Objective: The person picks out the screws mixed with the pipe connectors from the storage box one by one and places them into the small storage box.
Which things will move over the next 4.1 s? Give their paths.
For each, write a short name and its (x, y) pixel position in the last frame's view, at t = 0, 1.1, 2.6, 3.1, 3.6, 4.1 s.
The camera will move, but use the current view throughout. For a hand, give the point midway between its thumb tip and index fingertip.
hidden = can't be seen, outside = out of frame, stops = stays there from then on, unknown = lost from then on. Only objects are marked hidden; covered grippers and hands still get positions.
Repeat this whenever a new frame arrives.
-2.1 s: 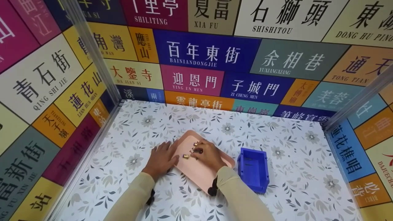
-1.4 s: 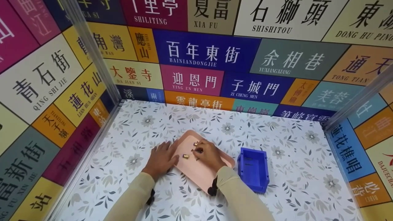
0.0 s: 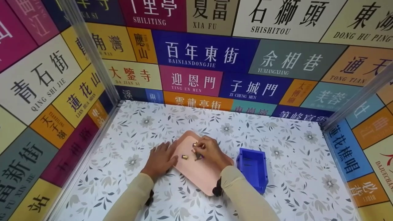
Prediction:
small dark metal screw: (193, 146) (228, 133) (257, 146) (257, 146) (257, 147) (247, 172)
right hand: (199, 145) (234, 132) (263, 146) stops

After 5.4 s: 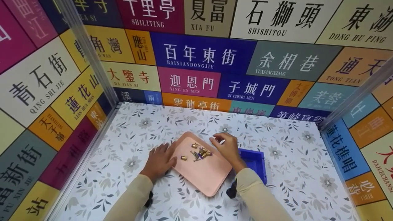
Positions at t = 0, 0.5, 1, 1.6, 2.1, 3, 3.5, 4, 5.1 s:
small dark metal screw: hidden hidden hidden hidden hidden hidden (195, 151) (194, 150) (200, 137)
right hand: (215, 134) (203, 133) (200, 137) (199, 140) (200, 143) (201, 145) (201, 146) (200, 145) (205, 135)

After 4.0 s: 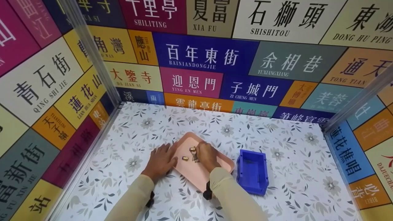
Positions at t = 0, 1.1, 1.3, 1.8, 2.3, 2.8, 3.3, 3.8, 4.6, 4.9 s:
small dark metal screw: (196, 150) (202, 138) (209, 135) (239, 143) (249, 153) (249, 156) (250, 157) hidden hidden hidden
right hand: (202, 146) (207, 135) (214, 133) (244, 141) (255, 151) (257, 154) (257, 155) (257, 155) (238, 148) (221, 145)

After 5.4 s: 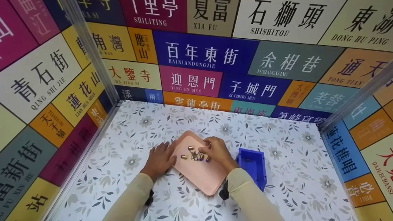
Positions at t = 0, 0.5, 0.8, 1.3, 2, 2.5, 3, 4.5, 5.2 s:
small dark metal screw: hidden hidden (196, 154) (196, 154) (196, 153) (195, 152) (196, 152) (236, 153) (247, 160)
right hand: (205, 142) (199, 147) (199, 149) (201, 154) (203, 152) (202, 151) (203, 151) (242, 151) (257, 159)

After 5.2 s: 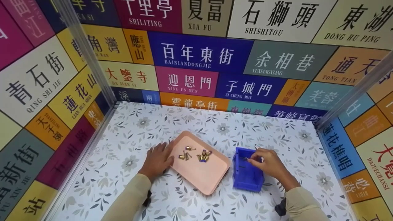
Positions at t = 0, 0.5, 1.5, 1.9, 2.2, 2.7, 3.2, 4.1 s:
right hand: (253, 158) (253, 158) (215, 147) (200, 142) (197, 143) (193, 146) (191, 149) (195, 149)

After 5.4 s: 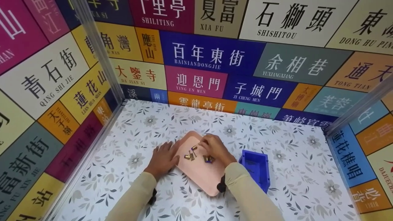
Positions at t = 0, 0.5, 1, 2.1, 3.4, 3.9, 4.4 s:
small dark metal screw: (198, 144) (225, 137) (250, 146) (255, 154) (249, 162) hidden hidden
right hand: (204, 141) (230, 134) (255, 145) (261, 153) (259, 154) (237, 150) (213, 143)

